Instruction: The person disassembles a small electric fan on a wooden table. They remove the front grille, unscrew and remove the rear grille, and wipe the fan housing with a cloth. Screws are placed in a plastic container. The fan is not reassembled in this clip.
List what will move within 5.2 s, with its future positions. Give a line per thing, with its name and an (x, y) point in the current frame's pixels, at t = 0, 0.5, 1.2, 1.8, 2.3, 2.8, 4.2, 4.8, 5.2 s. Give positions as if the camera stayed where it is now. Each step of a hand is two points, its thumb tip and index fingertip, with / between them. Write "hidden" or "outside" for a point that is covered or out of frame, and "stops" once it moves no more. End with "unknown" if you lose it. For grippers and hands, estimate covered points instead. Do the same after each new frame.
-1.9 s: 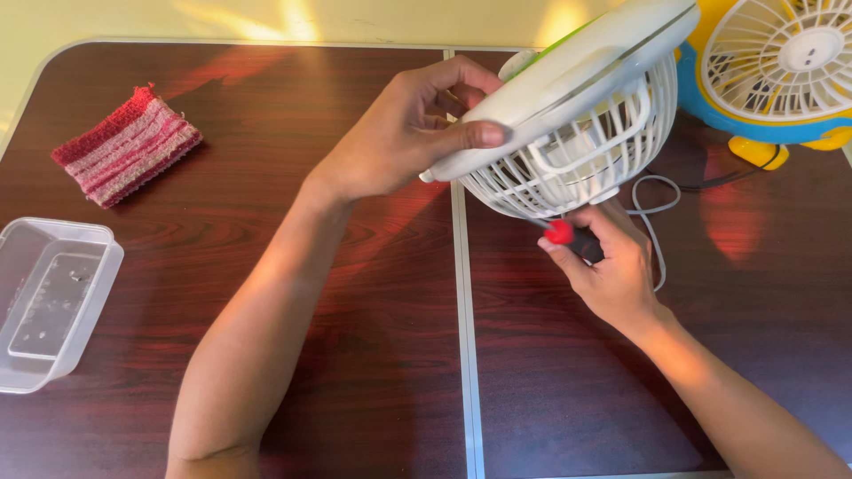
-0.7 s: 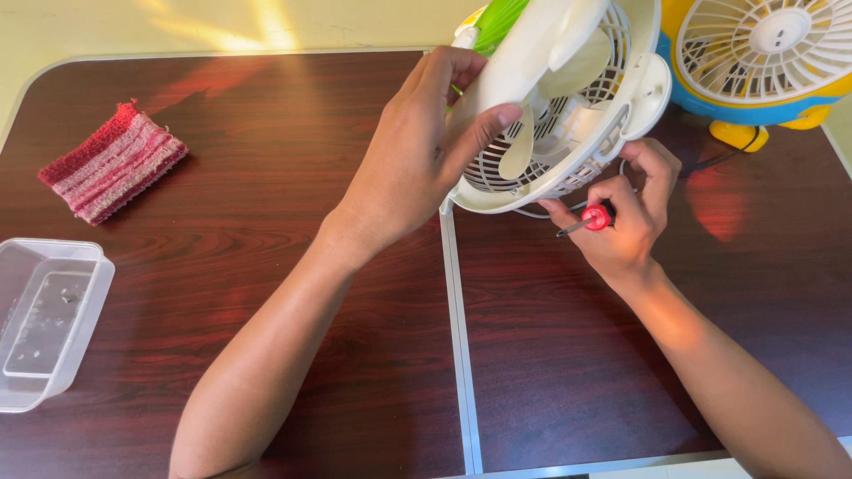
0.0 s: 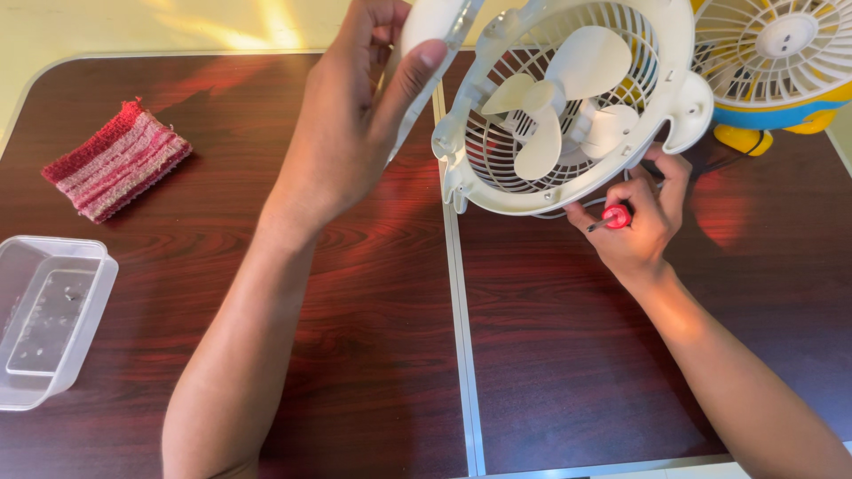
white and green front fan grille: (429, 47) (380, 58) (353, 68) (318, 40) (307, 10) hidden (314, 3) stops
white fan body with blades and rear grille: (566, 106) (574, 102) (596, 85) (596, 72) (584, 59) (586, 56) (579, 83) (576, 73) (572, 79)
red and black screwdriver: (615, 217) (628, 208) (652, 175) (661, 164) (674, 124) (683, 105) (668, 145) stops
left hand: (437, 46)/(425, 34) (317, 18)/(341, 28) outside/(210, 54) outside outside unknown
right hand: (567, 194)/(613, 200) (579, 188)/(621, 196) (618, 168)/(644, 153) (610, 146)/(654, 108) (617, 121)/(649, 91) (622, 112)/(646, 89) (611, 137)/(626, 125) (611, 136)/(627, 122) (607, 140)/(622, 128)

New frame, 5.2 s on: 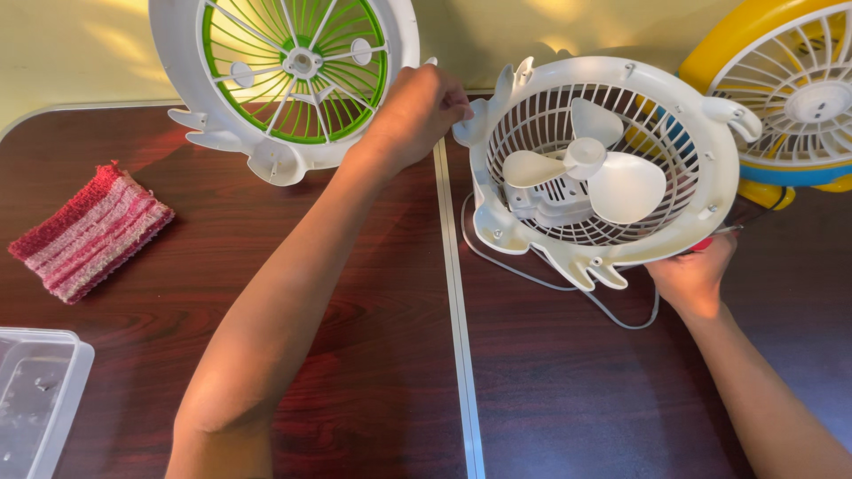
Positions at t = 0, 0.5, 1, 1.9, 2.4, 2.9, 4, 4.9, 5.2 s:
white fan body with blades and rear grille: (596, 162) (599, 167) (599, 170) (590, 203) (586, 215) (587, 216) (557, 202) (562, 202) (567, 203)
red and black screwdriver: (703, 243) (710, 252) (710, 266) (728, 243) (659, 284) (744, 176) (724, 177) (718, 184) (722, 227)
left hand: (468, 112)/(464, 107) (464, 123)/(458, 119) (451, 157)/(457, 136) (443, 224)/(440, 195) (463, 285)/(448, 253) (472, 310)/(460, 280) (571, 391)/(589, 378) (583, 408)/(602, 382) (605, 460)/(625, 432)
right hand: (635, 227)/(653, 215) (637, 224)/(672, 193) (642, 232)/(667, 213) (676, 240)/(669, 230) (667, 228)/(660, 201) (670, 229)/(670, 206) (659, 228)/(660, 218) (653, 224)/(650, 227) (676, 219)/(671, 224)

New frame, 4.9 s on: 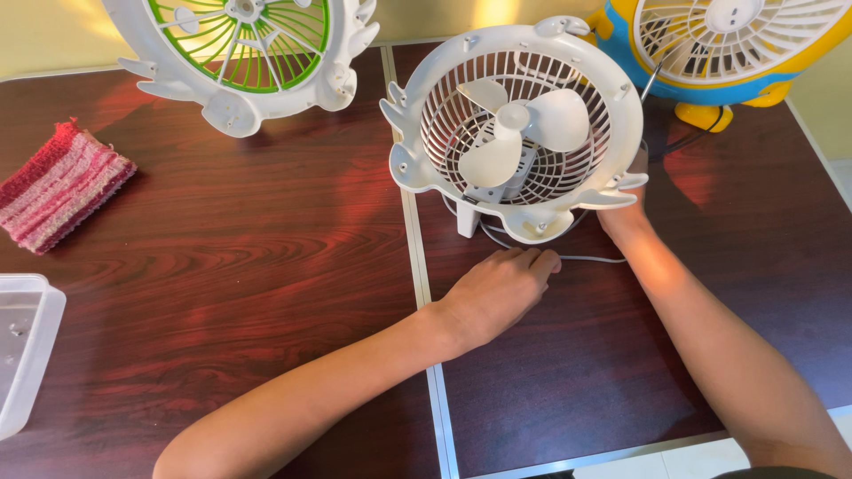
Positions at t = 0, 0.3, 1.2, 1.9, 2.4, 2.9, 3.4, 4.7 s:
white fan body with blades and rear grille: (516, 126) (522, 128) (458, 161) (458, 161) (458, 161) (458, 161) (458, 161) (499, 115)
red and black screwdriver: (648, 88) (655, 130) (618, 161) (256, 253) (283, 255) (286, 256) (308, 266) (539, 93)
small metal screw: hidden hidden (154, 190) outside hidden hidden hidden hidden
left hand: (534, 289)/(548, 264) (544, 309)/(559, 283) (134, 195)/(113, 156) outside outside outside outside (519, 238)/(547, 217)
right hand: (596, 134)/(595, 138) (617, 128)/(613, 134) (581, 179)/(593, 187) (248, 274)/(260, 256) (265, 270)/(285, 258) (269, 271)/(289, 259) (291, 277)/(309, 263) (528, 109)/(539, 97)

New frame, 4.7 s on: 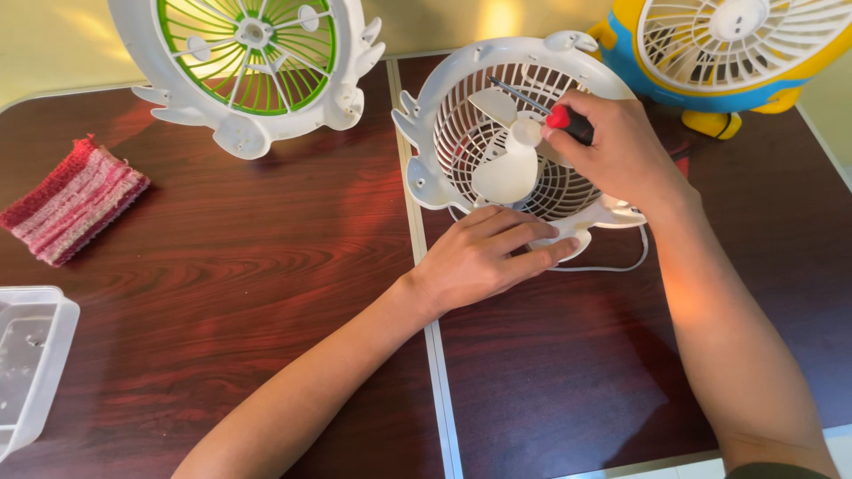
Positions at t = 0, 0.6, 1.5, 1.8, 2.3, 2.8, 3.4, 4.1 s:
white fan body with blades and rear grille: (519, 140) (518, 138) (515, 128) (520, 124) (518, 125) (515, 124) (515, 123) (506, 127)
red and black screwdriver: (558, 117) (557, 116) (568, 103) (556, 113) (551, 116) (545, 119) (542, 122) (490, 164)
left hand: (543, 263)/(572, 242) (547, 269)/(567, 243) (514, 237)/(524, 214) (500, 257)/(463, 250) (477, 246)/(484, 228) (497, 240)/(488, 226) (481, 257)/(486, 242) (299, 226)/(283, 208)
right hand: (547, 133)/(558, 121) (546, 131)/(558, 120) (547, 114)/(562, 105) (537, 124)/(554, 115) (534, 128)/(550, 123) (528, 129)/(544, 122) (526, 135)/(540, 125) (478, 181)/(491, 161)

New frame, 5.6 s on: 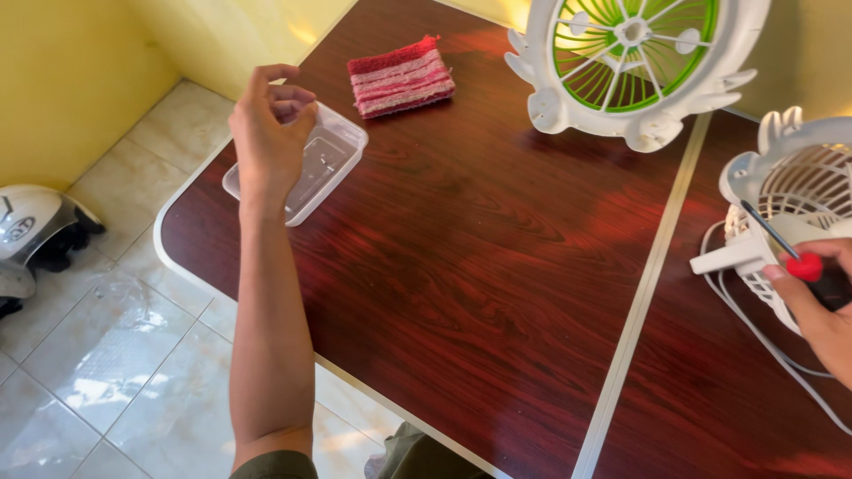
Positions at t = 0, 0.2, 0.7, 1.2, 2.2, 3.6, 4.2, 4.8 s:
white fan body with blades and rear grille: (805, 213) (785, 208) (779, 207) (784, 205) outside outside outside outside
red and black screwdriver: (804, 266) (796, 261) (794, 260) (797, 258) (815, 257) outside outside outside
left hand: (313, 109)/(297, 75) (302, 124)/(300, 91) (297, 141)/(306, 119) (292, 134)/(303, 111) (489, 146)/(498, 127) (804, 102)/(782, 98) (773, 116)/(757, 105) (718, 163)/(699, 153)
right hand: (770, 272)/(792, 273) (764, 270)/(785, 273) (761, 268)/(777, 271) (765, 268)/(782, 269) (783, 264)/(812, 252) outside outside outside

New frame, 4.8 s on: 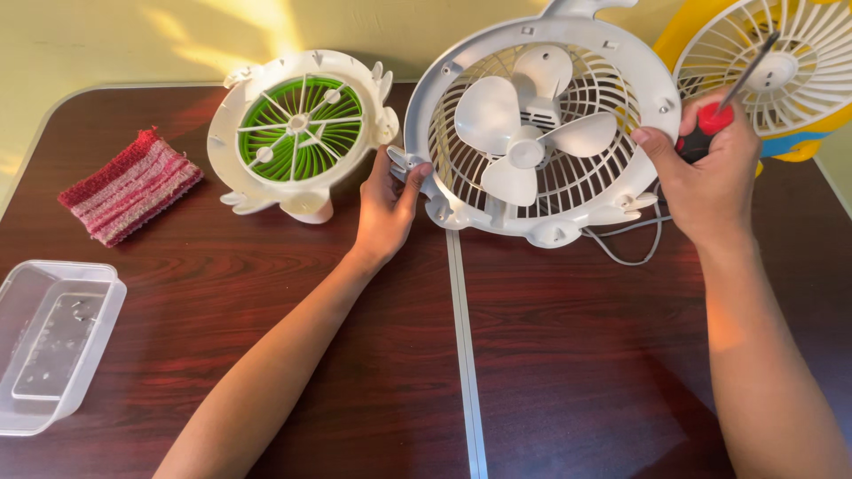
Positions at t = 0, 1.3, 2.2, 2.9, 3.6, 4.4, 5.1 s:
white fan body with blades and rear grille: (539, 130) (527, 141) (515, 121) (527, 104) (516, 108) stops
red and black screwdriver: (715, 117) (742, 117) (667, 162) (600, 188) (578, 155) (566, 156) (577, 158)
left hand: (428, 166)/(416, 161) (426, 165)/(379, 132) (584, 216)/(553, 161) (491, 168)/(476, 126) (465, 159)/(453, 122) stops
right hand: (640, 138)/(686, 142) (653, 141)/(709, 138) (600, 187)/(635, 187) (542, 204)/(576, 203) (577, 164)/(576, 159) (559, 170)/(570, 126) (570, 181)/(575, 143)

